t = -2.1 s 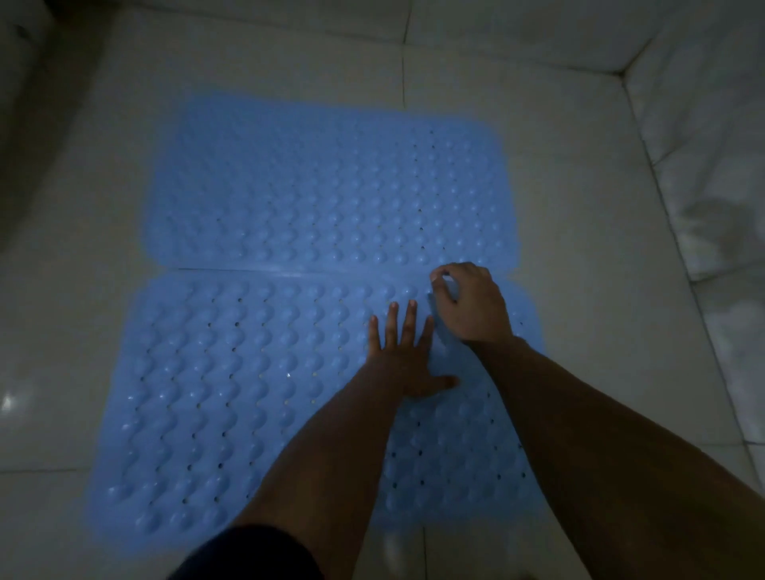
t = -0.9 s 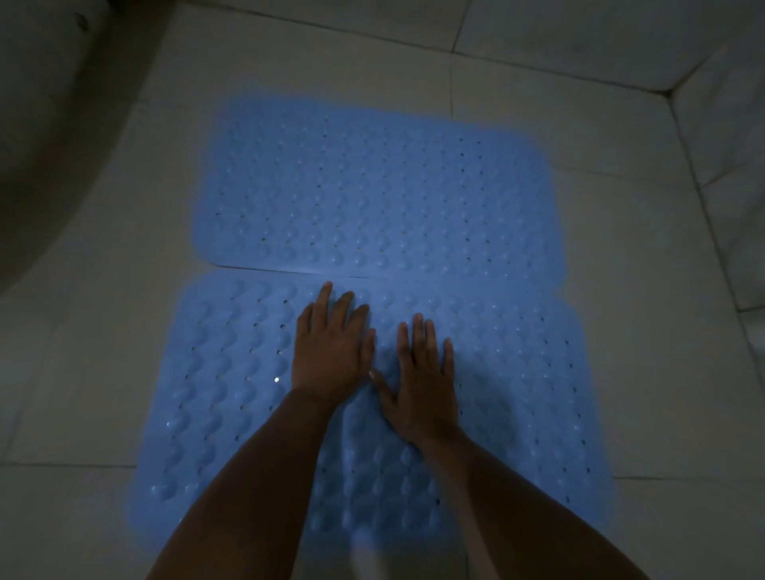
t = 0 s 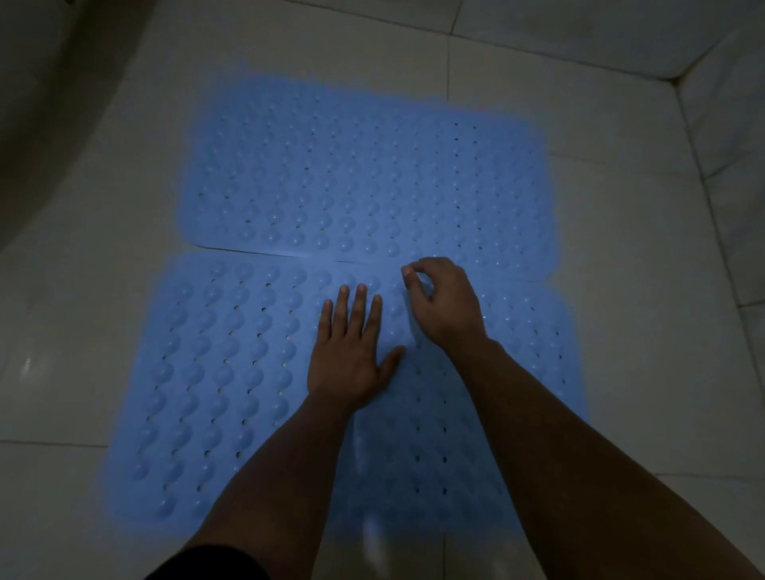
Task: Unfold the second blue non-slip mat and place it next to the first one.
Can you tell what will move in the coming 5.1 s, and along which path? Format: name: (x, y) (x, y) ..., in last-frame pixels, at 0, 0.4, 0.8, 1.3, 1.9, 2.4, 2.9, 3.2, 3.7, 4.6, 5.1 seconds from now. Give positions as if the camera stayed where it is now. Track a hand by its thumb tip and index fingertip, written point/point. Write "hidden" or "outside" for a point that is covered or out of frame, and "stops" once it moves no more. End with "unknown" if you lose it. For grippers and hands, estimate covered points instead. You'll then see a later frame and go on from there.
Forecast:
left hand: (398, 345)/(371, 297) (402, 348)/(373, 298) (368, 337)/(359, 313) (260, 329)/(258, 305) (250, 322)/(243, 292) (249, 345)/(243, 315) (318, 356)/(296, 303) (318, 354)/(295, 302) (317, 348)/(300, 299) (163, 328)/(155, 301) (159, 326)/(152, 299)
right hand: (408, 269)/(408, 273) (413, 263)/(412, 268) (375, 272)/(377, 273) (281, 348)/(312, 306) (271, 348)/(310, 302) (291, 328)/(305, 293) (318, 299)/(316, 285) (317, 282)/(311, 275) (311, 281)/(309, 272) (194, 357)/(238, 302) (193, 348)/(235, 300)

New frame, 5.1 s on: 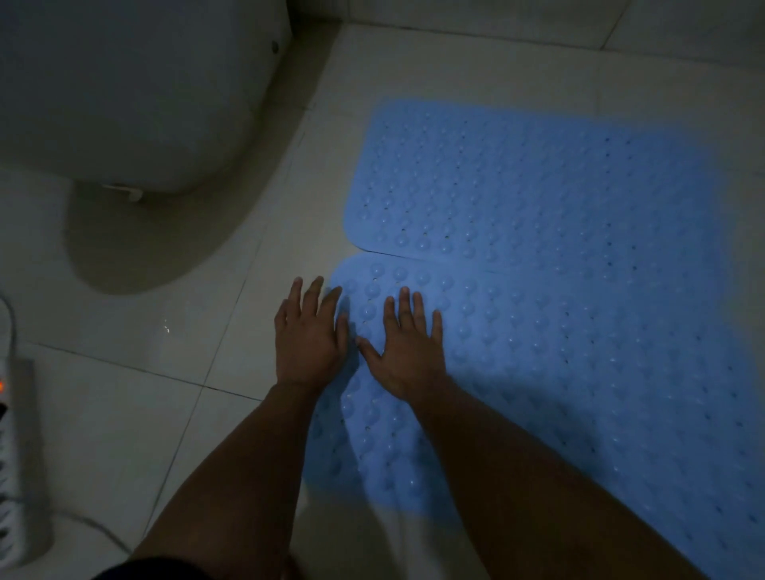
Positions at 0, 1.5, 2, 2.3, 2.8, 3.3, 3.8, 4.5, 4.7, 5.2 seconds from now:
left hand: (341, 314)/(332, 291) (407, 335)/(381, 294) (387, 382)/(366, 332) (385, 379)/(365, 331) (381, 365)/(366, 326) (357, 336)/(353, 316) (352, 332)/(346, 311) (475, 400)/(467, 355) (495, 416)/(475, 360) (502, 418)/(477, 355)
right hand: (362, 336)/(393, 298) (462, 298)/(460, 293) (446, 312)/(443, 309) (442, 301)/(438, 298) (424, 322)/(422, 317) (372, 394)/(403, 349) (369, 390)/(402, 347) (512, 334)/(510, 311) (524, 332)/(519, 312) (509, 320)/(501, 303)

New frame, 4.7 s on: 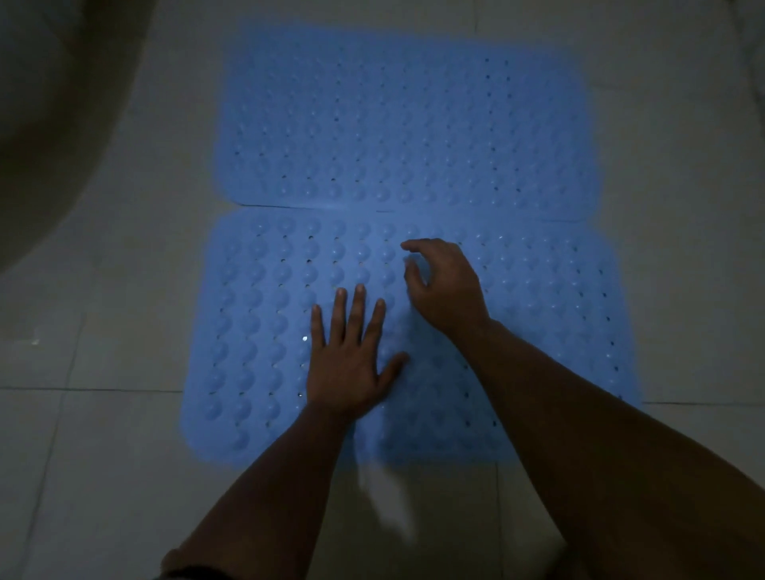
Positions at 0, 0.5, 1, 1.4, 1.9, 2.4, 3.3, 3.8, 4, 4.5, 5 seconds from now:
left hand: (399, 353)/(375, 302) (406, 354)/(376, 297) (380, 348)/(366, 305) (355, 323)/(344, 290) (351, 304)/(343, 274) (358, 306)/(347, 275) (492, 360)/(467, 305) (464, 344)/(461, 310) (451, 338)/(451, 301) (451, 326)/(451, 290) (460, 317)/(455, 282)
right hand: (414, 265)/(408, 246) (399, 256)/(392, 240) (400, 303)/(396, 280) (364, 348)/(391, 303) (358, 348)/(390, 301) (376, 320)/(383, 288) (474, 275)/(467, 263) (492, 316)/(494, 291) (465, 362)/(483, 317) (460, 358)/(483, 316) (465, 357)/(479, 309)

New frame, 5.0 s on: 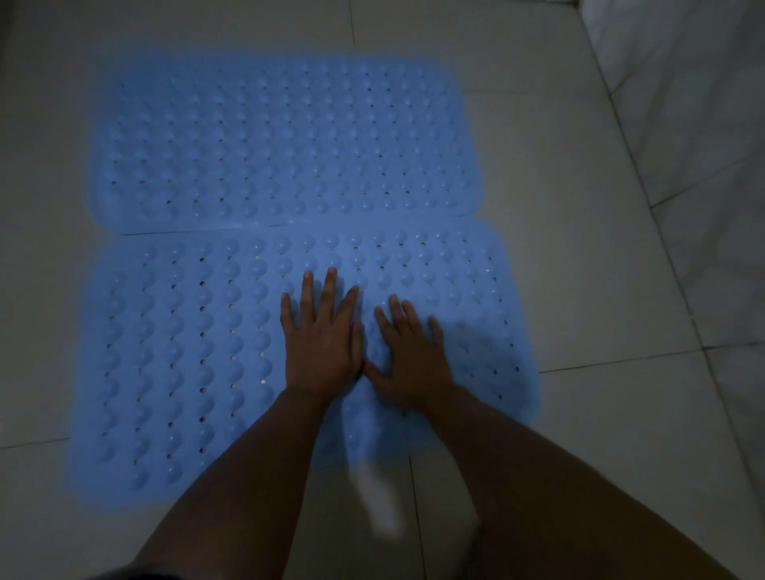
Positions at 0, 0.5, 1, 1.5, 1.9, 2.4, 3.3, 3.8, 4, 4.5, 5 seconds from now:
left hand: (354, 322)/(347, 288) (452, 365)/(444, 325) (477, 377)/(453, 323) (444, 347)/(443, 316) (434, 336)/(437, 307) (433, 336)/(439, 303) (405, 344)/(409, 312) (452, 385)/(441, 341) (471, 392)/(444, 338) (477, 400)/(451, 341) (332, 364)/(332, 339)
right hand: (365, 359)/(379, 311) (473, 286)/(471, 282) (492, 299)/(493, 298) (452, 366)/(469, 322) (448, 363)/(470, 319) (447, 363)/(469, 320) (450, 372)/(478, 327) (478, 301)/(483, 298) (467, 293)/(468, 292) (452, 310)/(454, 307) (355, 384)/(369, 345)

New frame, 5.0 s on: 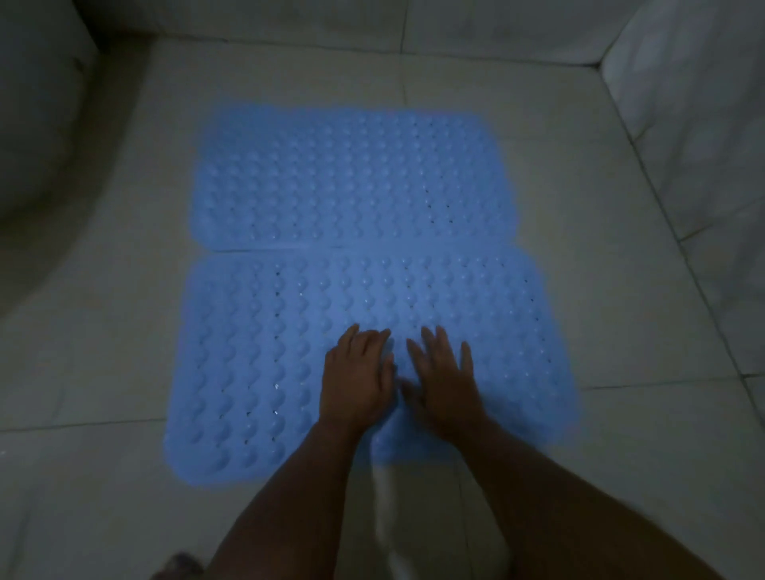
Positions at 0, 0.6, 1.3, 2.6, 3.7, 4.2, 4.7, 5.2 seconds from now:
left hand: (388, 357)/(385, 339) (358, 350)/(355, 332) (369, 384)/(367, 353) (325, 371)/(316, 346) (270, 379)/(262, 355) (320, 394)/(301, 349) (322, 388)/(303, 348) (209, 389)/(202, 362)
right hand: (405, 380)/(416, 347) (371, 395)/(395, 351) (387, 326)/(392, 317) (353, 347)/(352, 332) (298, 384)/(302, 360) (316, 307)/(310, 302) (330, 320)/(324, 314) (228, 424)/(243, 370)

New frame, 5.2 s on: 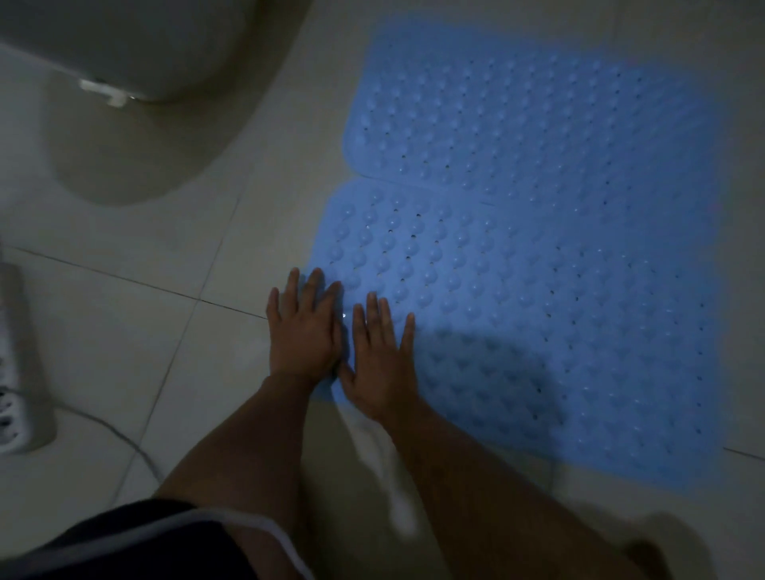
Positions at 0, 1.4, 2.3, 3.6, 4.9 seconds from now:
left hand: (333, 316)/(329, 287) (356, 320)/(348, 290) (389, 327)/(361, 279) (460, 277)/(451, 265) unknown
right hand: (342, 354)/(365, 307) (365, 285)/(366, 266) (425, 283)/(417, 280) (481, 269)/(476, 263) unknown

